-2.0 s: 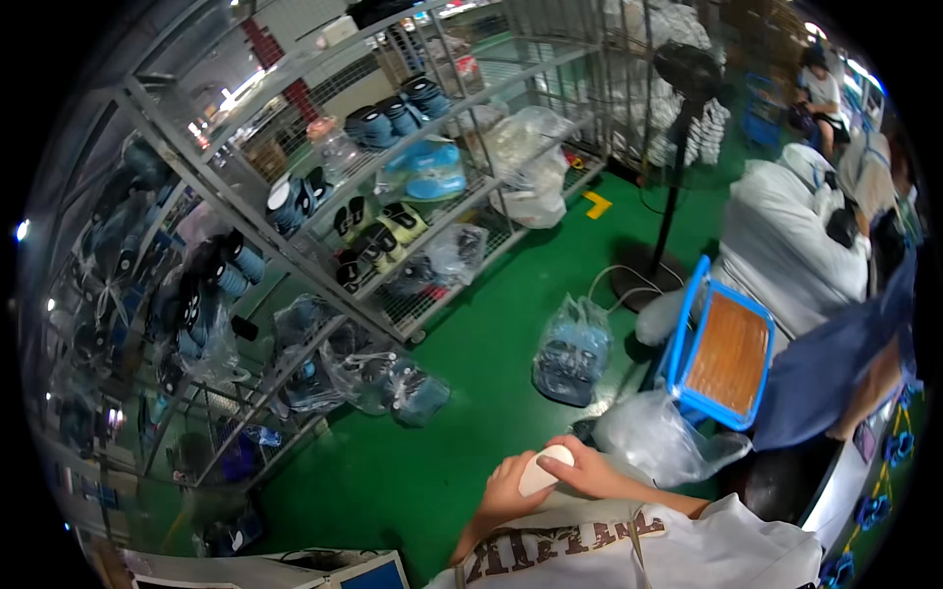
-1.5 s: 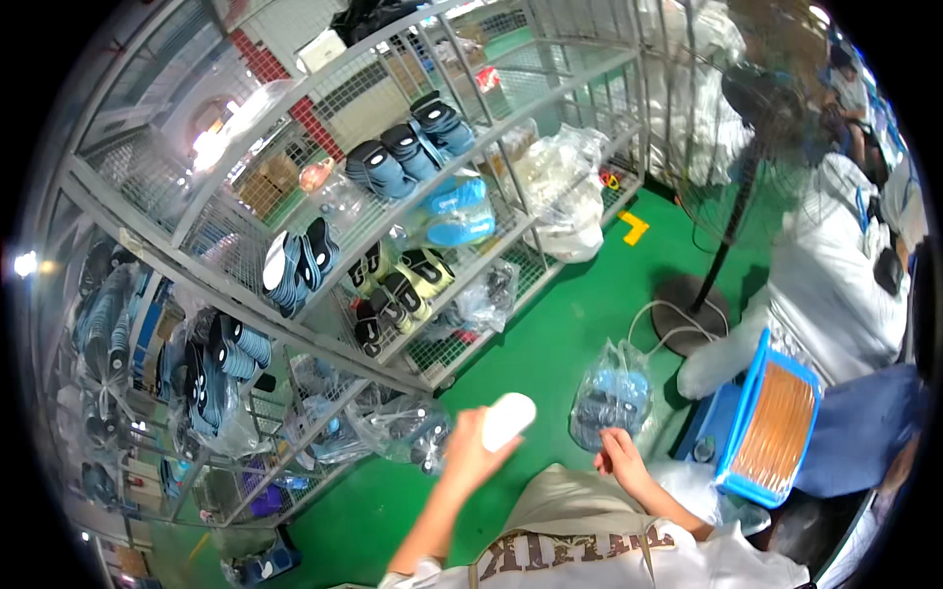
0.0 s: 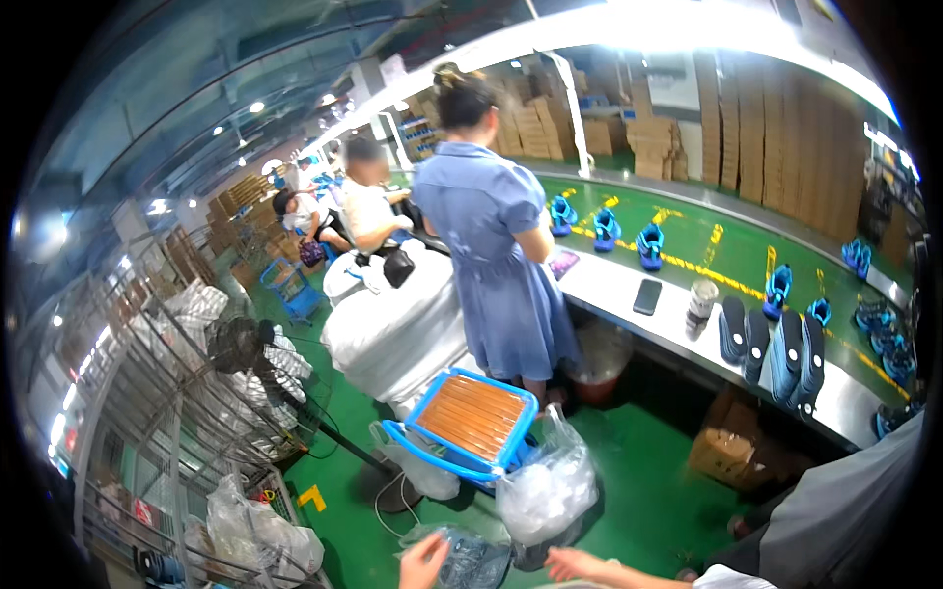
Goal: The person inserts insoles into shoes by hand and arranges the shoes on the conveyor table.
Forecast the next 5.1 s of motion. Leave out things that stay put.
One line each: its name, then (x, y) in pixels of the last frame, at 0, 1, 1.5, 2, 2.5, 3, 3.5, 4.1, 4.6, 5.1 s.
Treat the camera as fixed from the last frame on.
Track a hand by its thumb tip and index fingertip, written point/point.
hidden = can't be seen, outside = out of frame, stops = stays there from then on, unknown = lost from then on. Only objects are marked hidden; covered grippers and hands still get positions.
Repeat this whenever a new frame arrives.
black and blue sneaker: (776, 290) (776, 290) (776, 290) (776, 290) (776, 290) (776, 290) (767, 288) (755, 273) (740, 285) (745, 287)
black insole with blue underside: hidden hidden hidden hidden hidden hidden (764, 352) (767, 361) (798, 319) (755, 294)
left hand: (377, 562)/(364, 545) (600, 167)/(626, 170) (637, 147)/(648, 146) (575, 140)/(577, 134) (648, 316)/(653, 308) (703, 252)/(703, 247) (763, 289)/(766, 270) (752, 248)/(748, 249) (747, 264)/(741, 267) (753, 268)/(748, 271)
right hand: (542, 557)/(541, 566) (680, 259)/(679, 265) (703, 196)/(698, 191) (697, 190)/(691, 178) (739, 340)/(753, 337) (733, 361)/(750, 355) (732, 352)/(747, 347) (760, 369)/(774, 365) (796, 323)/(798, 328) (757, 297)/(758, 300)

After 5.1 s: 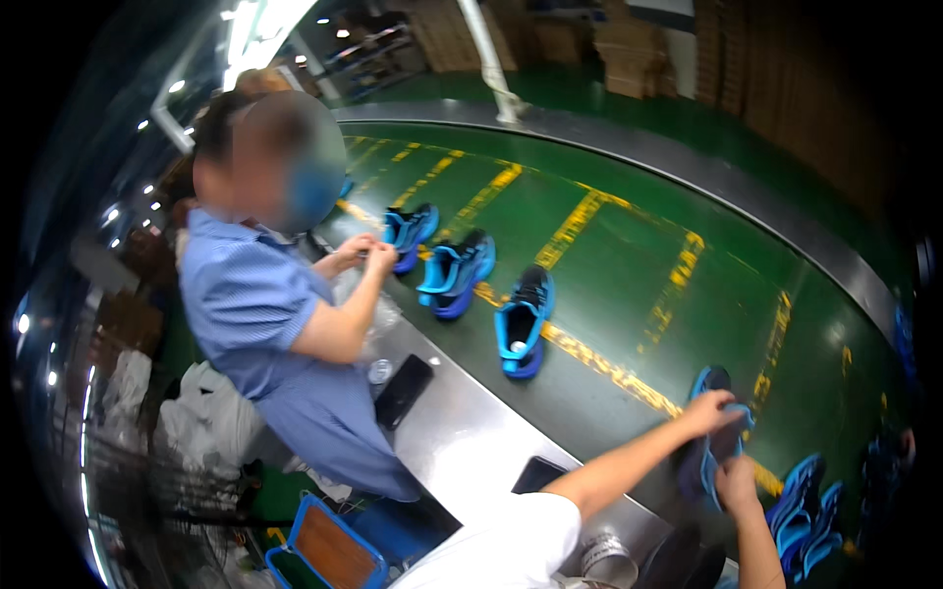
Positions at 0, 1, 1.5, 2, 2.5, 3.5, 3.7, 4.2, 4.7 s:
black and blue sneaker: (712, 437) (704, 414) (707, 416) (715, 432) stops
black insole with blue underside: (726, 446) (700, 431) (712, 434) (721, 439) (720, 456) stops
black insole with blue underside: hidden hidden hidden hidden hidden (673, 574) (673, 574) (673, 574) outside
left hand: (740, 414)/(732, 400) (713, 396)/(707, 402) (708, 396)/(706, 399) (720, 404)/(715, 399) (717, 436)/(726, 411) (722, 387)/(727, 381) (730, 427)/(746, 400) (757, 437)/(777, 420) (802, 485)/(823, 453)
right hand: (723, 467)/(723, 471) (686, 449)/(688, 448) (692, 432)/(693, 412) (699, 429)/(696, 415) (706, 500)/(712, 498) (682, 566)/(703, 545) outside/(690, 583) outside outside

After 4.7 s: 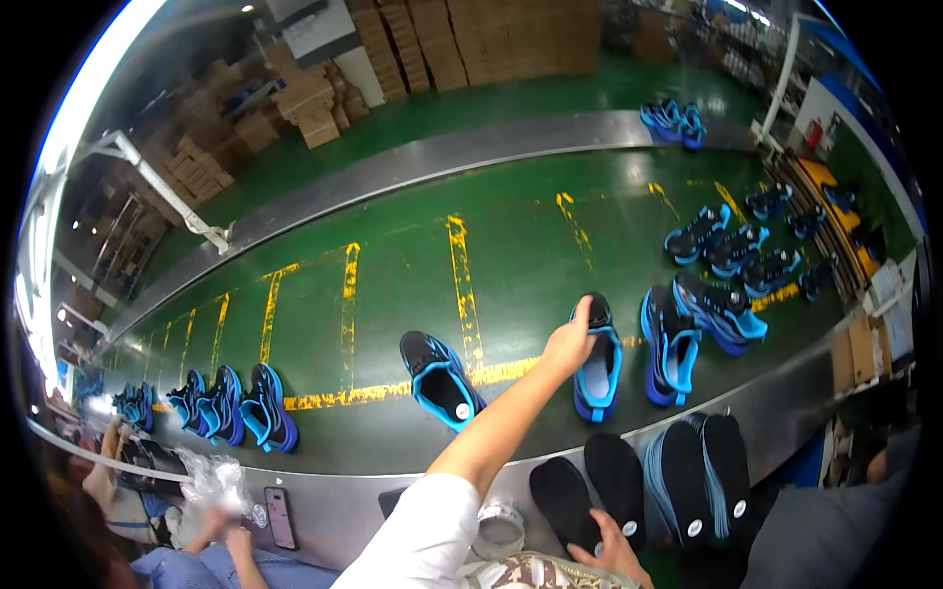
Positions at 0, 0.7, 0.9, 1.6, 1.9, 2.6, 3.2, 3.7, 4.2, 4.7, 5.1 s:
black and blue sneaker: (595, 356) (530, 377) (530, 375) (526, 380) (529, 376) (524, 383) (522, 380) (513, 370) (521, 379) stops
black insole with blue underside: (566, 502) (562, 384) (559, 373) (553, 380) (552, 375) hidden hidden (531, 383) (537, 393) stops
left hand: (587, 338)/(580, 298) (525, 343)/(517, 347) (529, 340)/(521, 346) (535, 354)/(529, 340) (530, 352)/(525, 340) (513, 350)/(513, 356) (535, 365)/(521, 350) (520, 367)/(507, 350) (520, 379)/(512, 370) (453, 309)/(443, 305) (667, 322)/(647, 286)
right hand: (573, 549)/(590, 510) (593, 406)/(599, 402) (565, 401)/(566, 390) (565, 405)/(568, 398) (550, 398)/(551, 394) (541, 404)/(530, 394) (518, 402)/(514, 394) (543, 429)/(554, 419) (571, 453)/(571, 444) (667, 482)/(675, 464) (659, 500)/(683, 471)

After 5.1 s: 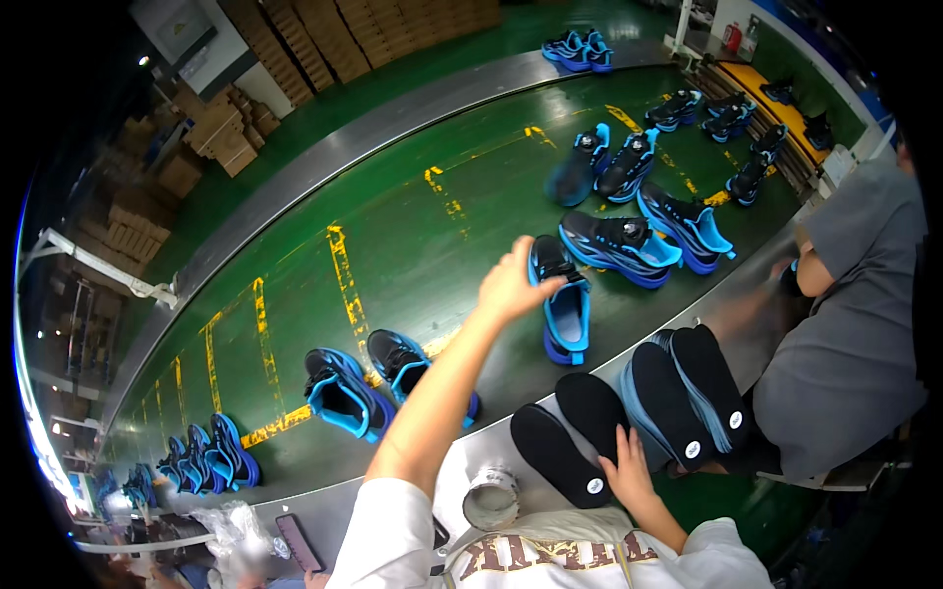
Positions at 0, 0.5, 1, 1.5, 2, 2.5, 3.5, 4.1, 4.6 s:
black and blue sneaker: (560, 299) (522, 311) (483, 346) (487, 342) (486, 344) (484, 348) (474, 336) (470, 329) (470, 329)
black and blue sneaker: (619, 247) (619, 247) (619, 247) (619, 247) (619, 247) (619, 247) (619, 247) (611, 248) (546, 284)
black insole with blue underside: (595, 417) (624, 437) (514, 362) (502, 349) (497, 349) (493, 354) (484, 340) stops
left hand: (552, 281)/(524, 246) (500, 278)/(481, 273) (468, 310)/(469, 326) (471, 313)/(470, 332) (468, 316)/(466, 335) (466, 317)/(455, 319) (454, 324)/(454, 314) (556, 477)/(559, 474) (569, 467)/(563, 445)
right hand: (602, 462)/(622, 428) (640, 455)/(639, 453) (526, 363)/(531, 360) (523, 377)/(527, 362) (514, 365)/(514, 358) (516, 367)/(521, 363) (514, 387)/(511, 365) (641, 278)/(644, 268) (571, 359)/(573, 326)

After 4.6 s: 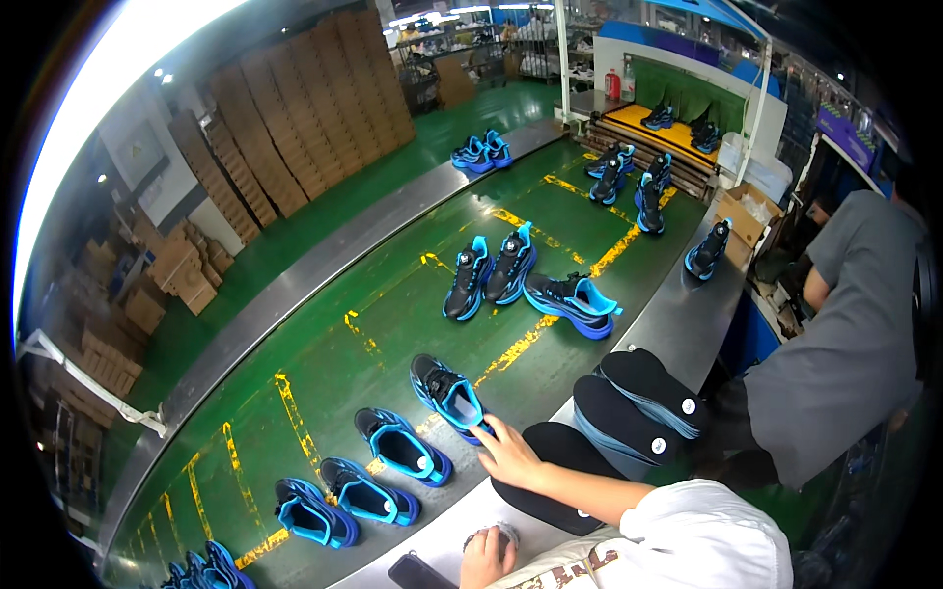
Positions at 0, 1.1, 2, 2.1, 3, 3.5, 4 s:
black and blue sneaker: (449, 398) (454, 398) (444, 395) (446, 395) (465, 403) stops
black insole with blue underside: (542, 501) (547, 484) (501, 379) (493, 386) (472, 400) stops
left hand: (508, 544)/(497, 526) (476, 553)/(456, 540) (468, 407)/(438, 379) (465, 401)/(436, 375) (457, 391)/(439, 384) (449, 388)/(451, 399) (450, 390)/(448, 396)
right hand: (485, 454)/(476, 428) (569, 517)/(563, 484) (539, 399)/(543, 397) (534, 400)/(539, 398) (506, 422)/(504, 408) (488, 419)/(487, 414) (507, 424)/(499, 420)

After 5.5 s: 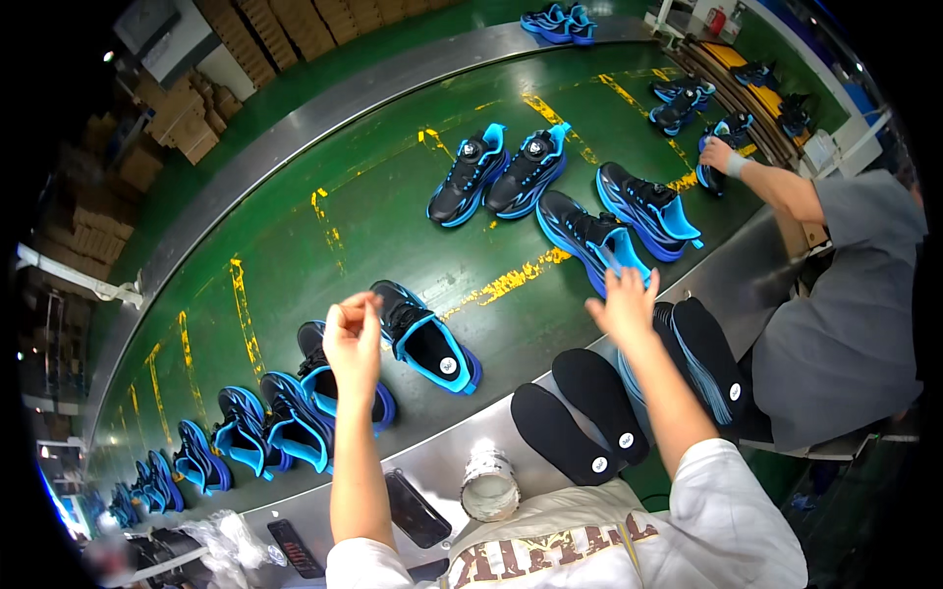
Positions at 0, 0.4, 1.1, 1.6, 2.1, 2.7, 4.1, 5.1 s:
black and blue sneaker: (591, 241) (575, 258) (503, 306) (507, 301) (500, 299) (498, 297) (508, 297) (513, 299)
black insole with blue underside: (600, 402) (600, 402) (614, 385) (577, 358) (509, 302) (509, 303) (526, 319) (526, 319)
left hand: (374, 304)/(370, 315) (441, 349)/(445, 335) (500, 285)/(482, 260) (492, 269)/(477, 265) (488, 273)/(482, 272) (486, 279)/(479, 275) (506, 297)/(492, 272) (488, 308)/(484, 292)
right hand: (593, 308)/(610, 273) (581, 308)/(577, 299) (625, 424)/(634, 393) (576, 348)/(580, 348) (525, 318)/(525, 315) (525, 328)/(525, 322) (562, 369)/(565, 360) (599, 431)/(582, 407)

